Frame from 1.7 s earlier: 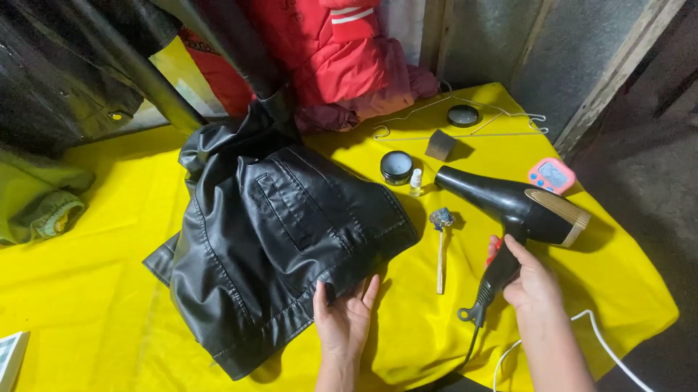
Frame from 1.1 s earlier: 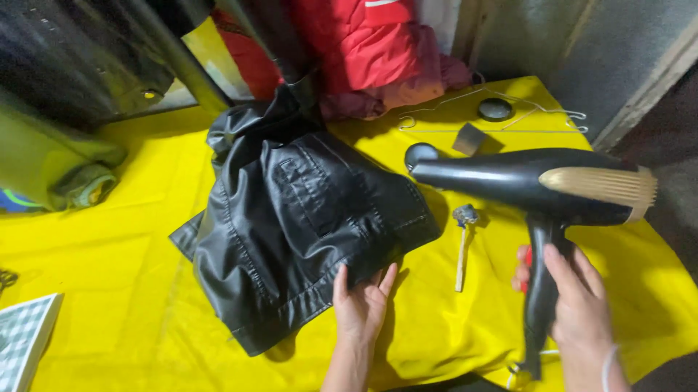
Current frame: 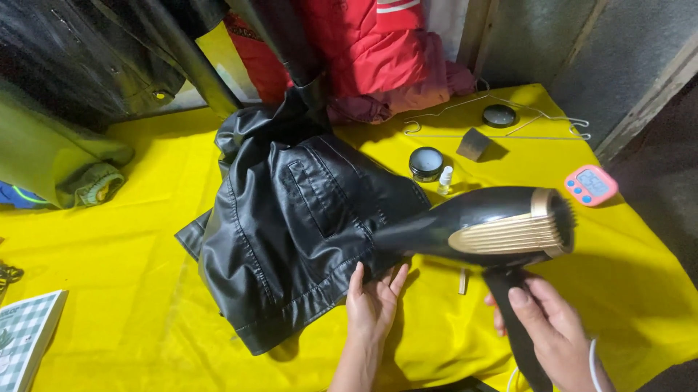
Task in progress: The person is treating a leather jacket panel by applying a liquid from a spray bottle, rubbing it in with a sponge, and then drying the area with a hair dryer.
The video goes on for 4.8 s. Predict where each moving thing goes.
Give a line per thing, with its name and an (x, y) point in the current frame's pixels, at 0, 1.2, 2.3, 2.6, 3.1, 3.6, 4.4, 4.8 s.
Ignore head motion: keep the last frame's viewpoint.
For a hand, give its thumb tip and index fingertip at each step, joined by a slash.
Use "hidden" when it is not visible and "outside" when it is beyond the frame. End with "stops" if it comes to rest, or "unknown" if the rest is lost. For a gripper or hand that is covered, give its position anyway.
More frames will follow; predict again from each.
black and gold hair dryer: (491, 234) (559, 230) (544, 219) stops
sponge dauber with wooden handle: (464, 279) (464, 279) (451, 267) (438, 220) (418, 146) (460, 123) (547, 105) (520, 164)
open black jar of leather cream: (426, 164) (426, 164) (426, 164) (426, 164) (426, 164) (424, 161) (467, 170) (499, 237)
left hand: (357, 260)/(367, 252) (358, 263)/(367, 255) (358, 263)/(367, 250) (349, 267)/(362, 255) (351, 268)/(365, 254) (417, 176)/(425, 147) (460, 191)/(468, 159) (489, 262)/(497, 214)
right hand: (514, 294)/(497, 292) (566, 258)/(539, 256) (460, 219)/(467, 226) (473, 189)/(466, 165) (441, 140)/(436, 129) (494, 138)/(499, 120) (566, 147)/(576, 124) (535, 194)/(533, 169)

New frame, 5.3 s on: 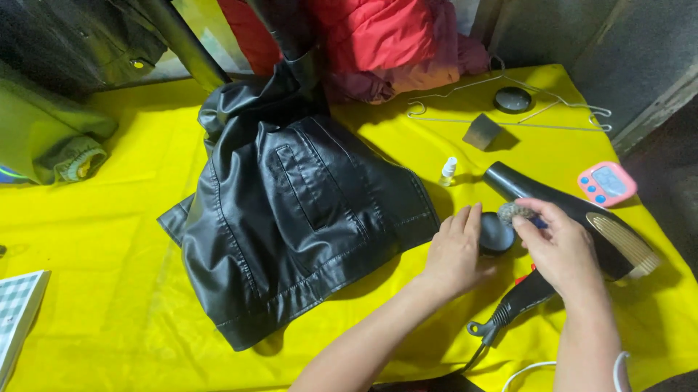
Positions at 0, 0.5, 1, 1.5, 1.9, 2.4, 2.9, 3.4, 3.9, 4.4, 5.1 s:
sponge dauber with wooden handle: (523, 221) (506, 231) (494, 222) (348, 274) (353, 260) (359, 254) (359, 253) (339, 268) (389, 247) (364, 252) (386, 255)
black leather jacket: (294, 212) (294, 212) (294, 212) (290, 220) (286, 221) (286, 221) (285, 220) (286, 220) (285, 220) (286, 217) (282, 221)
left hand: (499, 268)/(479, 205) (483, 276)/(466, 214) (355, 300)/(340, 307) (326, 271)/(348, 266) (315, 275)/(347, 263) (312, 280)/(345, 266) (309, 296)/(337, 266) (312, 292)/(335, 275) (311, 289)/(325, 265) (301, 289)/(328, 262) (308, 283)/(330, 261)
right hand: (518, 223)/(516, 206) (494, 233)/(489, 221) (483, 224)/(482, 207) (345, 281)/(337, 265) (356, 269)/(347, 249) (362, 265)/(355, 247) (363, 261)/(356, 244) (346, 274)/(336, 258) (388, 255)/(388, 241) (364, 260)/(364, 247) (385, 264)/(385, 250)

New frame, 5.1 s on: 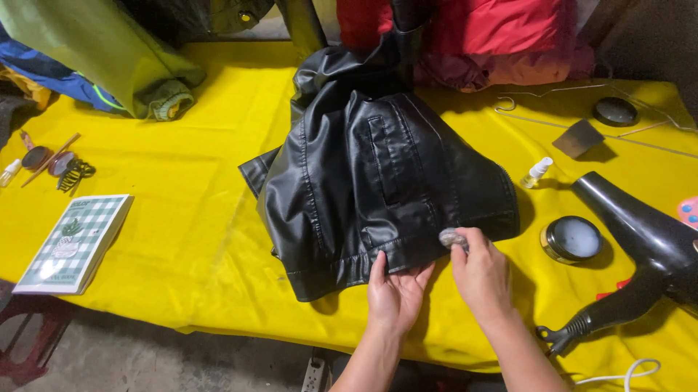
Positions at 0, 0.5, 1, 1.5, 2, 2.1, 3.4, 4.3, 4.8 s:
black and gold hair dryer: (654, 242) (654, 242) (654, 242) (654, 242) (676, 251) (673, 251) (628, 269) outside outside
sponge dauber with wooden handle: (456, 240) (555, 220) (531, 269) (527, 283) stops
left hand: (381, 250)/(401, 234) (388, 249)/(403, 233) (391, 251)/(401, 236) (390, 250)/(403, 238) (392, 252)/(401, 236) (391, 252)/(401, 238) (398, 248)/(409, 238) stops
right hand: (455, 248)/(457, 234) (549, 230)/(553, 210) (530, 251)/(537, 242) (604, 256)/(630, 248) (632, 277)/(634, 276) (628, 272)/(623, 275) (589, 326)/(633, 296) outside outside/(663, 301)

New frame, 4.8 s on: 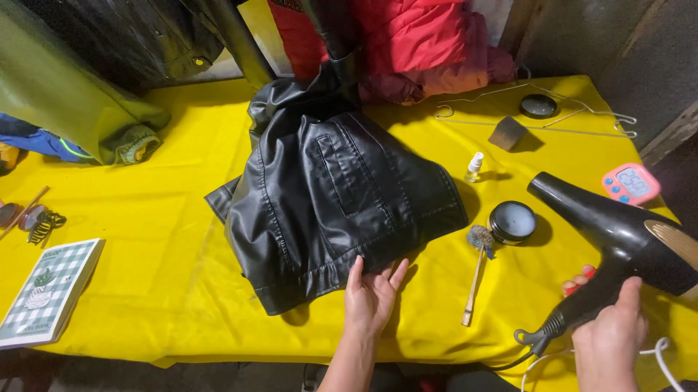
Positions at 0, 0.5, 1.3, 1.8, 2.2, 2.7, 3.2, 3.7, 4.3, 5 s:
black and gold hair dryer: (622, 242) (596, 232) (427, 227) stops
sponge dauber with wooden handle: (478, 268) (478, 268) (476, 272) (485, 243) (495, 229) (541, 205) (524, 218) (499, 218) (384, 236) (374, 242)
left hand: (357, 253)/(368, 244) (358, 254)/(369, 242) (355, 255)/(370, 244) (355, 254)/(370, 243) (357, 257)/(368, 243) (355, 256)/(369, 244) (357, 257)/(367, 244) (343, 263)/(367, 246) (307, 276)/(319, 261) (311, 273)/(334, 250)
right hand: (640, 279)/(599, 267) (607, 269)/(607, 283) (473, 256)/(476, 236) (479, 246)/(475, 225) (490, 235)/(500, 210) (535, 213)/(545, 195) (523, 224)/(525, 210) (497, 227)/(500, 212) (383, 246)/(386, 230) (379, 250)/(378, 237)

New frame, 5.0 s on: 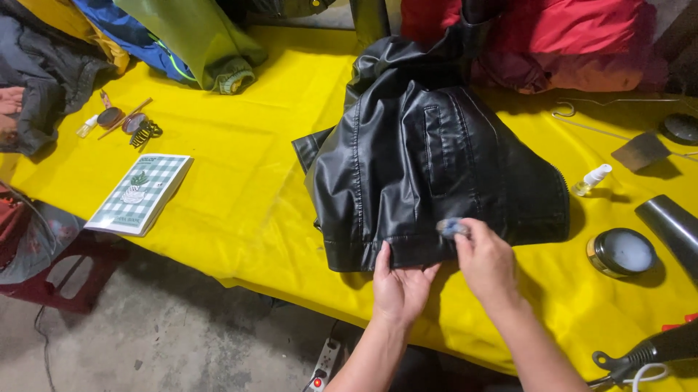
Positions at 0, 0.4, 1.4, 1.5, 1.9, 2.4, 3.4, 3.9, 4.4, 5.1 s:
sponge dauber with wooden handle: (455, 229) (411, 238) (444, 234) (447, 229) (448, 226) (479, 234) (544, 257) (579, 250) (599, 264) (599, 264)
left hand: (385, 241)/(411, 225) (390, 245)/(413, 233) (392, 247)/(421, 232) (385, 248)/(412, 234) (387, 245)/(419, 231) (391, 244)/(415, 229) (407, 248)/(422, 232) (364, 215)/(378, 199) (392, 220)/(405, 206) (398, 227)/(416, 218)
right hand: (460, 238)/(460, 225) (416, 251)/(415, 232) (456, 240)/(457, 228) (459, 235)/(462, 222) (457, 231)/(461, 221) (483, 242)/(489, 232) (533, 262)/(541, 255) (562, 250)/(568, 249) (649, 276)/(674, 267) (630, 259)/(664, 242)

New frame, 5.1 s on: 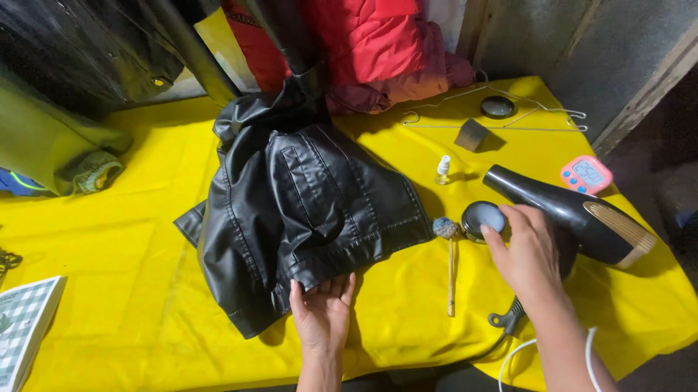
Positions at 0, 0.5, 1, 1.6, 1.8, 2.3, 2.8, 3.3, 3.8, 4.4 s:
black and gold hair dryer: (567, 218) (567, 218) (567, 218) (567, 218) (567, 218) (567, 218) (567, 218) (567, 218) (579, 216) (449, 261)
small spray bottle with white nozzle: (443, 170) (444, 168) (370, 217) (362, 244) (372, 227) (450, 156) (439, 179) stops
left hand: (289, 278)/(311, 259) (291, 277)/(311, 259) (301, 271)/(318, 255) (311, 271)/(327, 249) (310, 271)/(327, 248) (310, 273)/(320, 257) (308, 275)/(322, 259) (312, 273)/(321, 255) (311, 275)/(322, 256) (316, 276)/(334, 260)
right hand: (486, 230)/(503, 207) (441, 172)/(461, 152) (368, 229)/(363, 195) (367, 256)/(360, 233) (373, 239)/(369, 211) (445, 160)/(456, 149) (433, 182)/(454, 148) (551, 276)/(558, 258) (570, 247)/(567, 248) (461, 320)/(457, 317)

